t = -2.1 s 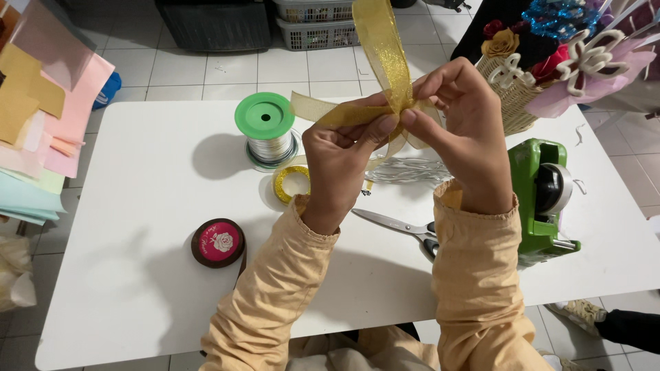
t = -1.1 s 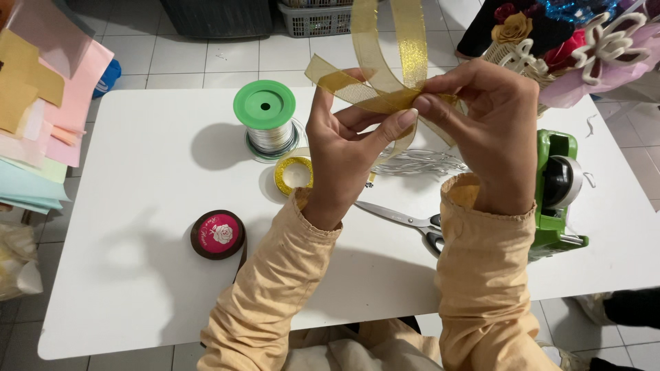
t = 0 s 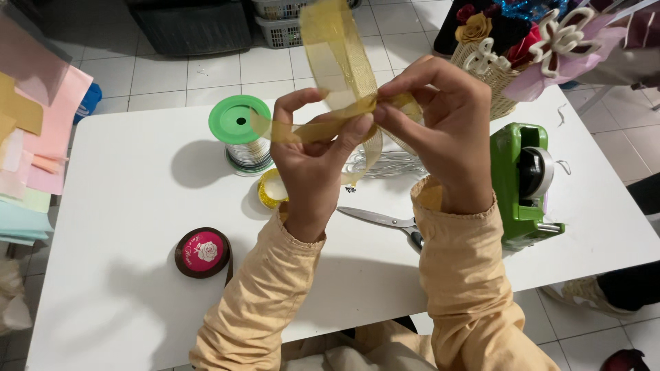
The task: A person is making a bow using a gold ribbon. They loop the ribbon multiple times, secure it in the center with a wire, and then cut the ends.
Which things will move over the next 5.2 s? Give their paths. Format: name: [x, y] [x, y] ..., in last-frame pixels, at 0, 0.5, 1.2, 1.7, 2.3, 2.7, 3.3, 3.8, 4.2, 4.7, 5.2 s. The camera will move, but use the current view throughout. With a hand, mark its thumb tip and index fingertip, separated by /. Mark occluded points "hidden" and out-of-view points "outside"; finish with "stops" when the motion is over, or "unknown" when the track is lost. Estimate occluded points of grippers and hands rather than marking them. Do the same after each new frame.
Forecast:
sheer gold ribbon: [365, 104] [367, 107] [400, 141] [412, 157] [359, 111] [341, 99] [347, 99] [345, 99] [361, 108] [366, 107] [373, 102]
left hand: [366, 125]/[324, 100] [366, 120]/[343, 111] [387, 134]/[387, 123] [408, 158]/[410, 153] [352, 109]/[358, 109] [329, 108]/[331, 86] [349, 119]/[340, 96] [346, 112]/[343, 98] [361, 120]/[361, 107] [364, 120]/[365, 106] [367, 122]/[364, 109]
right hand: [370, 106]/[385, 91] [369, 111]/[387, 110] [640, 63]/[622, 58] outside/[638, 11] [476, 102]/[475, 111] [354, 104]/[375, 117] [360, 93]/[382, 116] [353, 105]/[378, 80] [363, 114]/[373, 103] [368, 112]/[378, 102] [370, 109]/[390, 110]

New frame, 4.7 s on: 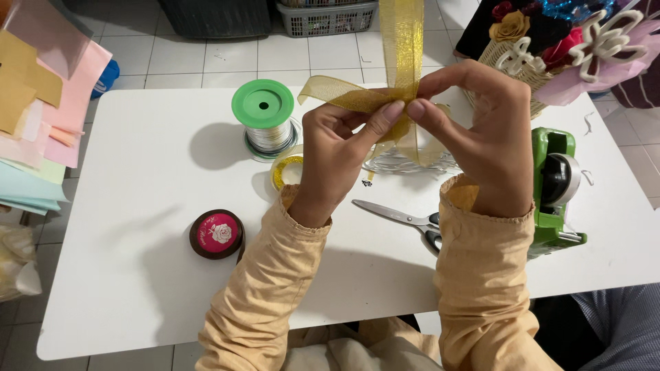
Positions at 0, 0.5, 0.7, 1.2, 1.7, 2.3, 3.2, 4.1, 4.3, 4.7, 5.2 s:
sheer gold ribbon: [402, 97] [409, 92] [417, 109] [423, 102] [427, 111] [425, 113] [415, 109] [398, 96] [398, 95] [397, 99] [387, 102]
left hand: [399, 110]/[401, 96] [402, 112]/[399, 98] [400, 114]/[399, 99] [336, 73]/[345, 55] [275, 73]/[281, 68] [422, 131]/[420, 99] [412, 120]/[409, 108] [396, 109]/[393, 107] [396, 111]/[394, 102] [398, 110]/[392, 111] [382, 105]/[374, 106]
right hand: [405, 102]/[415, 92] [405, 100]/[426, 102] [419, 105]/[416, 95] [426, 101]/[423, 95] [435, 108]/[432, 116] [425, 121]/[432, 114] [418, 119]/[431, 113] [398, 110]/[418, 104] [401, 109]/[420, 102] [408, 106]/[425, 90] [399, 115]/[419, 105]

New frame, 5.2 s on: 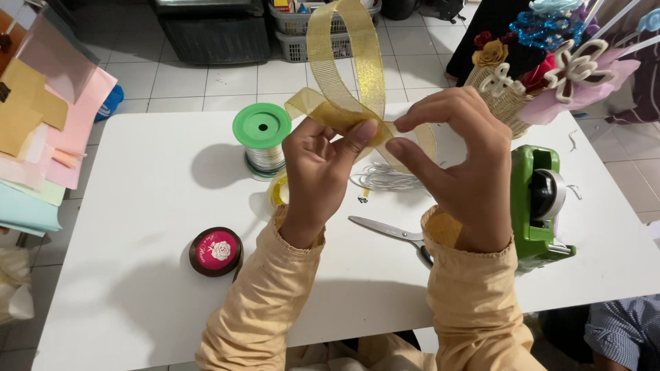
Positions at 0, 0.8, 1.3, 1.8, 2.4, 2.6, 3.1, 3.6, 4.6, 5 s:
sheer gold ribbon: [376, 124] [388, 121] [369, 110] [375, 116] [380, 118] [382, 118] [383, 115] [382, 112] [379, 117] [401, 122]
left hand: [372, 127]/[365, 127] [392, 134]/[391, 127] [372, 120]/[371, 117] [380, 125]/[380, 118] [384, 129]/[381, 122] [384, 128]/[379, 125] [382, 124]/[375, 124] [380, 123]/[377, 117] [385, 133]/[372, 133] [392, 135]/[385, 131]
right hand: [387, 135]/[405, 127] [404, 142]/[402, 141] [410, 110]/[416, 109] [379, 132]/[397, 124] [386, 130]/[403, 126] [392, 130]/[405, 129] [391, 130]/[397, 126] [387, 138]/[396, 126] [388, 117]/[396, 110] [429, 107]/[430, 115]

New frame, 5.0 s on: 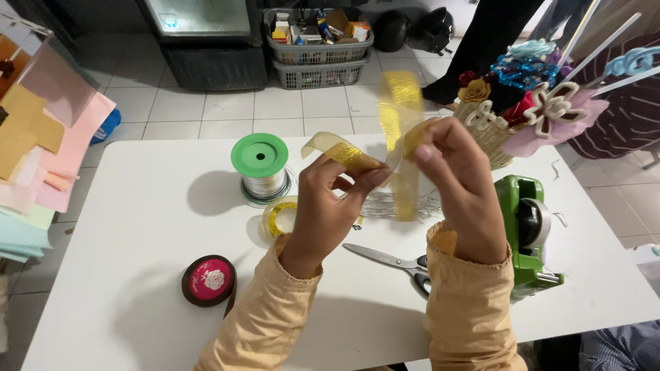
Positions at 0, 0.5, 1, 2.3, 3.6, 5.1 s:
sheer gold ribbon: [395, 160] [387, 165] [384, 162] [382, 155] [392, 157] [402, 169]
left hand: [386, 171]/[380, 166] [376, 161]/[375, 160] [372, 161]/[375, 182] [376, 161]/[379, 159] [387, 165]/[387, 162] [403, 183]/[400, 183]
right hand: [421, 148]/[422, 154] [614, 137]/[585, 129] [570, 157]/[551, 111] [390, 162]/[396, 156] [399, 164]/[405, 163] [407, 174]/[422, 177]

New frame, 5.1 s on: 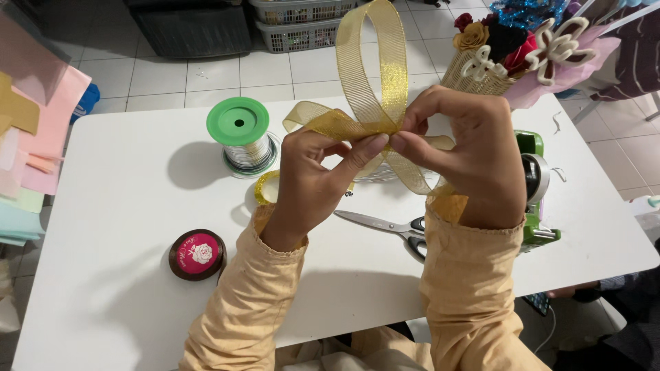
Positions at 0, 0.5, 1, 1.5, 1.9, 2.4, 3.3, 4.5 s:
sheer gold ribbon: [384, 128] [381, 123] [376, 134] [382, 131] [377, 115] [362, 119] [365, 119] [376, 121]
left hand: [384, 144]/[382, 144] [376, 137]/[372, 127] [374, 140]/[374, 118] [258, 91]/[270, 61] [382, 164]/[385, 101] [352, 120]/[356, 117] [362, 128]/[364, 121] [374, 133]/[381, 120]
right hand: [389, 134]/[406, 136] [383, 136]/[398, 123] [383, 124]/[395, 116] [388, 129]/[406, 115] [382, 115]/[392, 111] [376, 120]/[378, 109] [367, 126]/[407, 111] [376, 124]/[407, 102]

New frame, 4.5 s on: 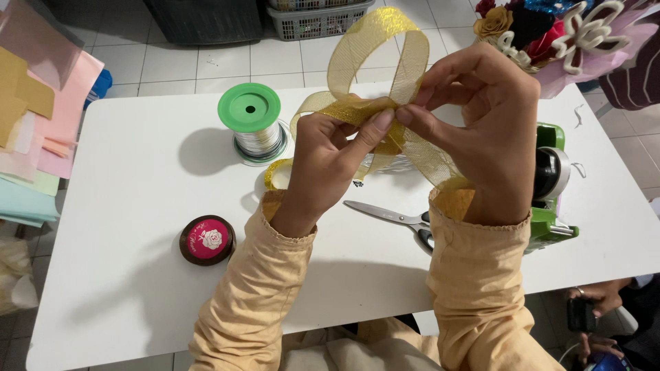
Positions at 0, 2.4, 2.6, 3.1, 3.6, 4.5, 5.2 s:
sheer gold ribbon: [392, 105] [133, 101] [141, 50] [259, 63] [150, 42] [368, 97] [256, 59]
left hand: [389, 117]/[396, 104] outside [111, 59]/[96, 46] [252, 73]/[256, 67] [141, 46]/[137, 32] [376, 104]/[376, 93] [253, 65]/[269, 94]
right hand: [392, 107]/[426, 84] [476, 140]/[492, 92] [402, 184]/[406, 96] [314, 165]/[318, 112] [391, 169]/[402, 145] [391, 129]/[385, 120] [431, 142]/[435, 146]

